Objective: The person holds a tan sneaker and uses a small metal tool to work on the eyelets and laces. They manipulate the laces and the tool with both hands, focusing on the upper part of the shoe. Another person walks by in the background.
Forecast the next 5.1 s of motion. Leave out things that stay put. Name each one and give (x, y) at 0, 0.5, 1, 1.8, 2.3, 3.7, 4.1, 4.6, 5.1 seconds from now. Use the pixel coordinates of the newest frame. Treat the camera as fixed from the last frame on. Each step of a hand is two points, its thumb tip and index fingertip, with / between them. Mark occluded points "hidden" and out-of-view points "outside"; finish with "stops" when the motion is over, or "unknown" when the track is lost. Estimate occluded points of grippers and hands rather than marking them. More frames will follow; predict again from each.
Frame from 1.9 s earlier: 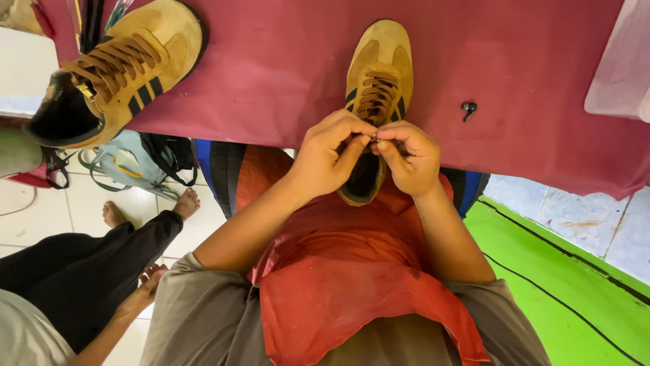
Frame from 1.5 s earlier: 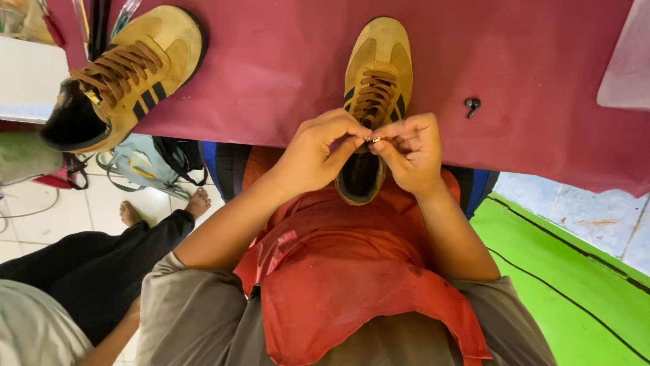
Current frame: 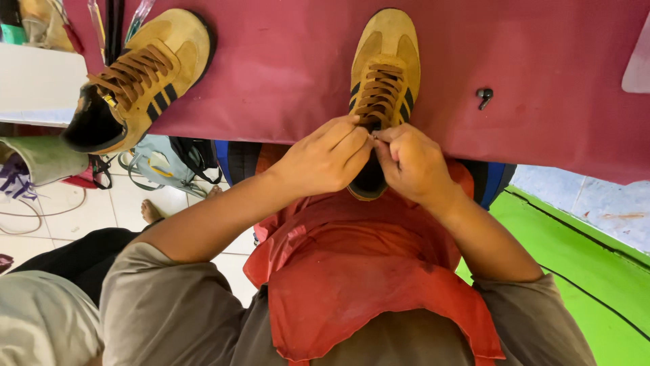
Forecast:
tan suede sneaker with black stripes: (383, 94) (383, 93) (351, 99) (331, 93) (329, 91) (326, 104) (340, 102) (351, 105) (341, 105)
small metal lace clasp: (373, 135) (376, 134) (343, 115) (326, 116) (320, 106) (347, 116) (366, 117) (372, 141) (357, 140)
left hand: (368, 145)/(367, 143) (366, 132)/(376, 125) (327, 107)/(332, 99) (322, 114)/(321, 103) (316, 111)/(315, 101) (322, 121)/(323, 118) (341, 126)/(344, 120) (357, 140)/(360, 135) (342, 140)/(351, 139)
right hand: (373, 138)/(396, 159) (381, 135)/(407, 155) (357, 110)/(360, 101) (336, 129)/(337, 116) (333, 131)/(343, 121) (352, 114)/(347, 105) (376, 117)/(362, 112) (379, 139)/(367, 140) (364, 138)/(355, 139)

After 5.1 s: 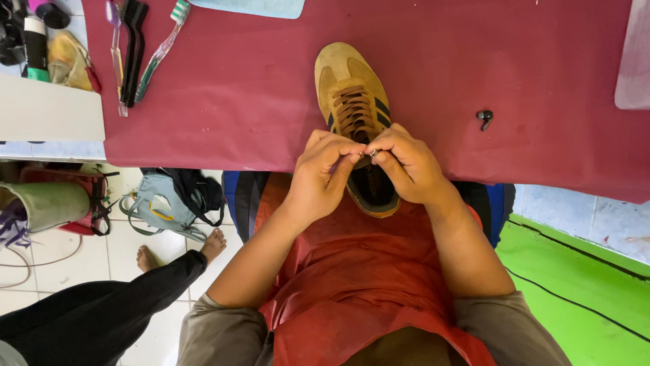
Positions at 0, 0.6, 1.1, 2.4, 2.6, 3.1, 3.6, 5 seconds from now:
small metal lace clasp: (371, 153) (364, 153) (363, 154) (366, 155) (366, 155) (370, 149) (383, 152) (384, 151)
left hand: (357, 152)/(366, 150) (351, 154)/(355, 155) (351, 155)/(353, 158) (360, 154)/(360, 155) (362, 155)/(361, 155) (366, 149)/(366, 149) (360, 156)/(360, 151) (365, 153)/(366, 148)
right hand: (378, 151)/(368, 154) (374, 152)/(368, 149) (372, 152)/(367, 151) (375, 151)/(370, 153) (374, 151)/(371, 154) (376, 150)/(374, 148) (389, 152)/(384, 150) (389, 154)/(387, 149)

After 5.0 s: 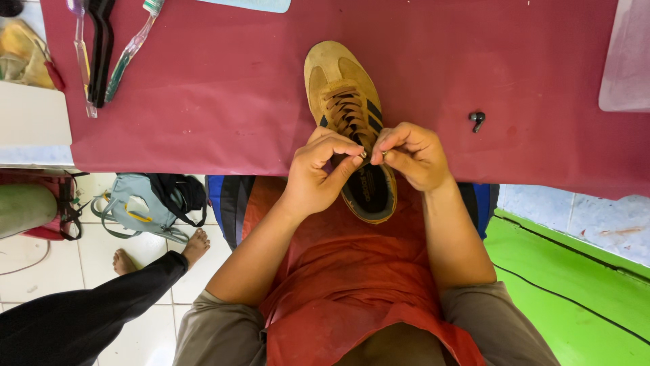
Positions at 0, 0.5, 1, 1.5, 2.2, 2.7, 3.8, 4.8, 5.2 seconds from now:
tan suede sneaker with black stripes: (347, 120) (348, 120) (347, 117) (349, 119) (350, 120) (349, 121) (531, 245) outside outside
small metal lace clasp: (380, 154) (369, 154) (373, 140) (377, 139) (367, 157) (369, 159) outside outside outside
left hand: (361, 156)/(362, 151) (361, 155)/(363, 151) (355, 142)/(359, 130) (355, 144)/(357, 137) (358, 154)/(361, 159) (359, 156)/(362, 164) outside outside outside
right hand: (384, 156)/(382, 151) (382, 151)/(380, 151) (377, 134)/(370, 126) (381, 146)/(376, 125) (369, 166)/(370, 152) (369, 167)/(370, 154) (542, 350)/(554, 333) outside outside

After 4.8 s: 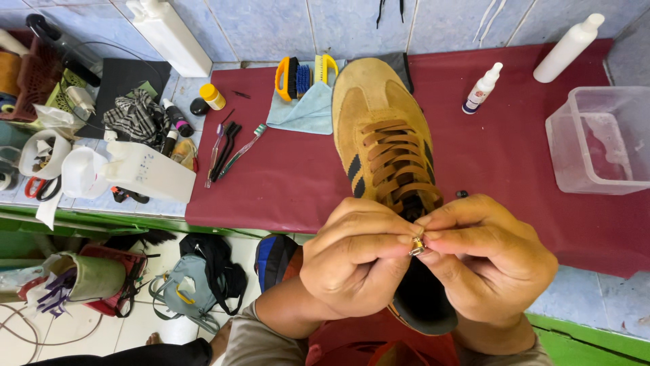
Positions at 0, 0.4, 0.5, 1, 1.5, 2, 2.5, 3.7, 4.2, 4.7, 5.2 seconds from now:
tan suede sneaker with black stripes: (391, 178) (392, 185) (390, 184) (379, 186) (374, 180) (371, 177) (367, 182) stops
small metal lace clasp: (417, 246) (418, 235) (419, 233) (417, 226) (413, 209) (381, 172) (377, 193) (373, 193) (374, 194) (373, 195) (378, 197)
left hand: (410, 242)/(409, 243) (408, 231)/(409, 227) (407, 230)/(408, 226) (403, 221)/(410, 220) (398, 210)/(405, 201) (368, 174)/(372, 166) (367, 195)/(373, 188) (366, 193)/(365, 192) (367, 194)/(367, 194) (368, 194)/(368, 195) (372, 196)/(372, 196)
right hand: (420, 244)/(430, 242) (417, 239)/(426, 233) (417, 238)/(426, 232) (415, 234)/(420, 228) (415, 220)/(416, 210) (384, 176)/(388, 166) (382, 193)/(378, 190) (379, 193)/(379, 192) (379, 193)/(378, 192) (377, 195)/(377, 196) (380, 200)/(386, 196)

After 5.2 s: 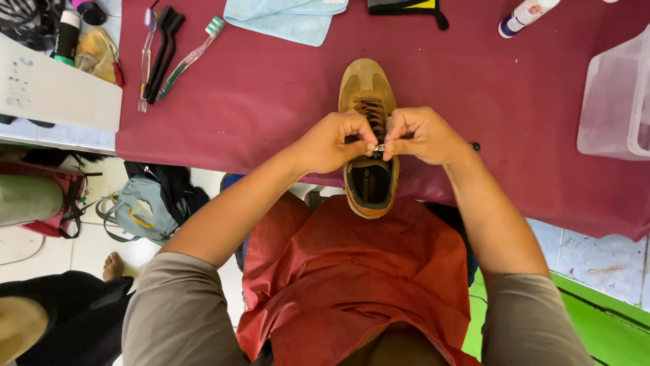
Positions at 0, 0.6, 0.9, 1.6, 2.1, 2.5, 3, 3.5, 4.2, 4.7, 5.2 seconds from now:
small metal lace clasp: (380, 147) (378, 148) (378, 147) (395, 151) (397, 146) (356, 148) (358, 147) (359, 150) (357, 148) (358, 149) (362, 150)
left hand: (373, 147)/(373, 147) (375, 145)/(373, 145) (374, 145)/(373, 145) (362, 153)/(362, 131) (353, 156)/(350, 143) (352, 150)/(348, 135) (356, 152)/(348, 135) (355, 148)/(351, 136) (350, 147)/(346, 140) (351, 148)/(340, 147) (357, 153)/(341, 156)
right hand: (381, 150)/(389, 145) (380, 148)/(390, 147) (378, 148)/(388, 147) (396, 155)/(403, 138) (402, 150)/(408, 141) (364, 154)/(364, 153) stops

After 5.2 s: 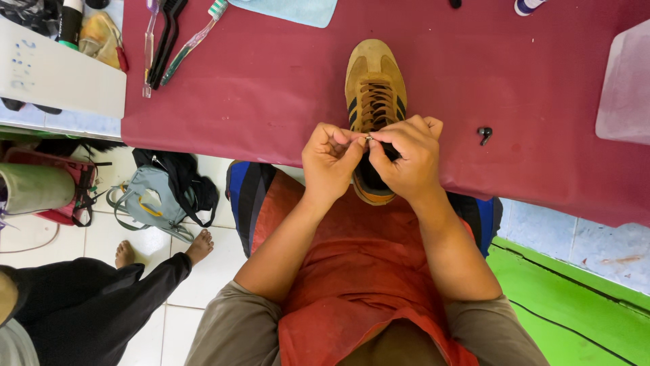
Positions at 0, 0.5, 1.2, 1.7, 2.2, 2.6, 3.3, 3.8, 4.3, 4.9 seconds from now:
small metal lace clasp: (368, 136) (369, 136) (400, 136) (406, 134) (409, 129) (406, 132) stops
left hand: (362, 139)/(346, 142) (361, 135)/(341, 148) (376, 143)/(376, 143) (403, 138)/(407, 133) (408, 134)/(409, 135) (406, 135)/(406, 136) (403, 137)/(401, 139) (404, 138)/(405, 139) stops
right hand: (371, 137)/(370, 137) (374, 133)/(375, 137) (410, 131)/(409, 121) (410, 134)/(406, 130) (414, 128)/(415, 125) (408, 133)/(413, 131) (410, 134)/(415, 134) (411, 132)/(412, 131) (411, 130)/(415, 140) (410, 134)/(424, 136)

